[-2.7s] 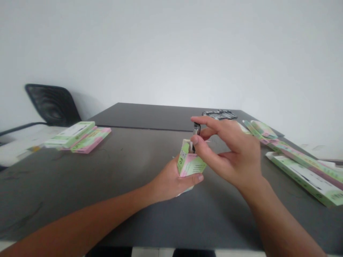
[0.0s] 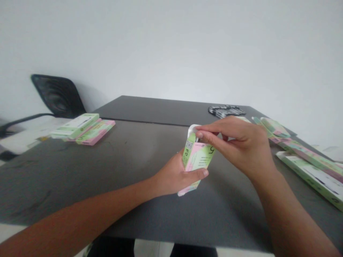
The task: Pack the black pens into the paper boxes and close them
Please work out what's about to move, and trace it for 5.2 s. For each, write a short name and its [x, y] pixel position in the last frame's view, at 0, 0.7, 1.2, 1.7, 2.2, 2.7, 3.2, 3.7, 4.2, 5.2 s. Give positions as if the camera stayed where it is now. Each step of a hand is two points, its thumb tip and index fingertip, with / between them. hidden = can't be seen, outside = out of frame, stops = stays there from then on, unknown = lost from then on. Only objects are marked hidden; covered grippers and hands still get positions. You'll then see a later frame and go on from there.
green and pink paper pen box: [196, 158] [188, 146] [187, 144] [191, 147] [193, 149] [194, 147] [195, 147] [193, 149] [191, 148] [200, 158]
black gel pen: hidden hidden hidden hidden hidden [221, 102] [236, 91] [233, 107] [214, 118] [220, 138]
left hand: [211, 171]/[203, 165] [197, 153]/[193, 141] [194, 148]/[191, 140] [197, 151]/[195, 146] [197, 153]/[196, 148] [199, 154]/[197, 144] [202, 155]/[199, 146] [201, 155]/[200, 145] [204, 155]/[201, 146] [211, 168]/[206, 163]
right hand: [201, 134]/[194, 132] [245, 111]/[245, 109] [218, 125]/[223, 120] [216, 120]/[220, 118] [219, 120]/[223, 122] [222, 110]/[214, 117] [227, 110]/[217, 112] [209, 128]/[207, 130] [199, 137]/[198, 133] [221, 134]/[229, 105]

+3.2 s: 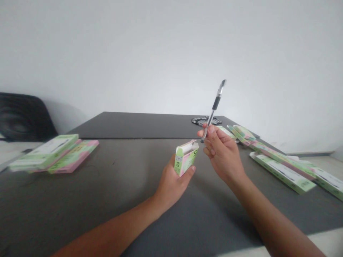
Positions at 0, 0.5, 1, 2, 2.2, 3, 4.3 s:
green and pink paper pen box: [186, 158] [184, 161] [183, 160] [193, 169] [194, 169] [197, 171] [197, 177]
black gel pen: [213, 111] [213, 125] [200, 132] [207, 150] [210, 153] [210, 152] [200, 159]
left hand: [193, 165]/[189, 157] [193, 165]/[190, 155] [195, 165]/[191, 157] [203, 176]/[198, 172] [206, 179]/[200, 177] [211, 182]/[204, 182] [214, 191]/[209, 182]
right hand: [209, 126]/[201, 127] [198, 142]/[197, 143] [190, 149]/[188, 146] [208, 146]/[211, 123] [218, 141]/[211, 133] [220, 138]/[220, 131] [201, 155]/[199, 150]

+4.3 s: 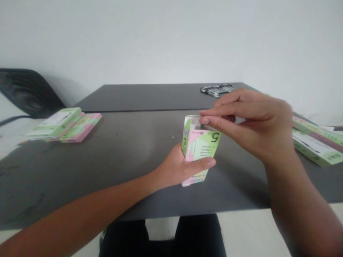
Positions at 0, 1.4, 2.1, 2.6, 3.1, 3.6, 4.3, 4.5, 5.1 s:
green and pink paper pen box: [199, 147] [197, 140] [198, 139] [197, 139] [187, 128] [192, 133] [189, 133] [187, 133] [191, 134]
black gel pen: hidden hidden hidden hidden [199, 93] [227, 68] [210, 84] [201, 94] [195, 115]
left hand: [217, 161]/[212, 152] [202, 145]/[197, 137] [196, 145]/[193, 139] [196, 143]/[194, 139] [195, 133]/[192, 122] [199, 139]/[196, 126] [201, 140]/[197, 129] [200, 139]/[196, 129] [203, 142]/[199, 131]
right hand: [205, 120]/[202, 114] [218, 108]/[224, 101] [210, 97]/[215, 96] [210, 97]/[214, 96] [201, 98]/[198, 97] [214, 83]/[211, 81] [199, 103]/[197, 98] [192, 110]/[189, 104] [195, 117]/[204, 94]

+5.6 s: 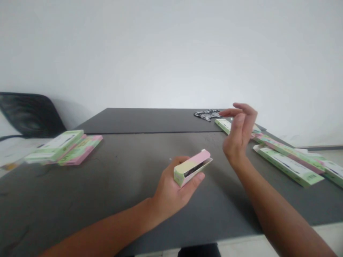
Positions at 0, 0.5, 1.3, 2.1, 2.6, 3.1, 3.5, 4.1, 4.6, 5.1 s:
green and pink paper pen box: [192, 169] [194, 173] [184, 159] [177, 159] [177, 160] [176, 151] [179, 150] [181, 152] [181, 152] [184, 154]
black gel pen: hidden hidden hidden hidden hidden [200, 115] [208, 107] [200, 117] [197, 121] [197, 125]
left hand: [201, 177]/[195, 167] [196, 172]/[190, 160] [191, 165]/[185, 157] [187, 159]/[186, 155] [188, 159]/[185, 157] [185, 153]/[183, 152] [187, 156]/[184, 150] [190, 157]/[186, 148] [191, 158]/[186, 150] [192, 162]/[188, 150]
right hand: [241, 116]/[233, 106] [230, 115]/[230, 108] [203, 130]/[207, 125] [204, 121]/[206, 119] [201, 123]/[203, 119] [200, 121]/[201, 121] [196, 119]/[194, 116] [189, 134]/[187, 129] [186, 139]/[206, 105] [189, 147]/[204, 102]

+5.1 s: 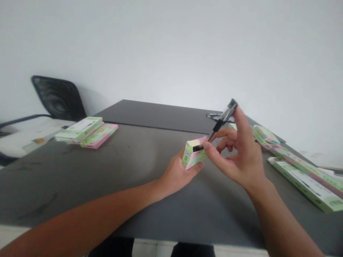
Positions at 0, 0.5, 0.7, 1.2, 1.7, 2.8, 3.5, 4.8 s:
green and pink paper pen box: [195, 154] [196, 156] [196, 157] [198, 157] [199, 160] [200, 163] [199, 159] [189, 147]
black gel pen: [217, 128] [226, 129] [226, 129] [209, 141] [214, 146] [210, 153] hidden hidden
left hand: [202, 164]/[199, 151] [203, 165]/[199, 151] [204, 167]/[200, 154] [206, 169]/[202, 154] [208, 171]/[203, 155] [206, 174]/[203, 158] [204, 168]/[200, 156] [202, 160]/[200, 155]
right hand: [204, 149]/[229, 105] [205, 145]/[254, 97] [206, 144]/[259, 96] [209, 142]/[216, 119] [212, 144]/[226, 130] [205, 143]/[219, 146] [295, 155]/[246, 132] [239, 129]/[236, 121]

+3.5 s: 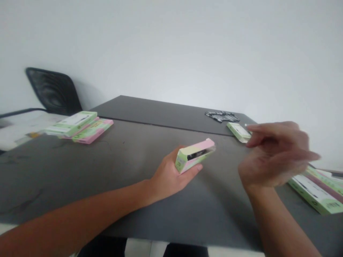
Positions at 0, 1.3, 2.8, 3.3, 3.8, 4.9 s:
green and pink paper pen box: [194, 156] [183, 144] hidden hidden [183, 151] [186, 149]
black gel pen: hidden hidden hidden hidden [212, 114] [236, 104]
left hand: [199, 166]/[195, 154] [196, 158]/[195, 153] unknown
right hand: [295, 152]/[243, 128] [237, 126]/[234, 118] [216, 117]/[218, 117] [212, 118]/[213, 121] [212, 118]/[213, 116] [249, 106]/[225, 103]

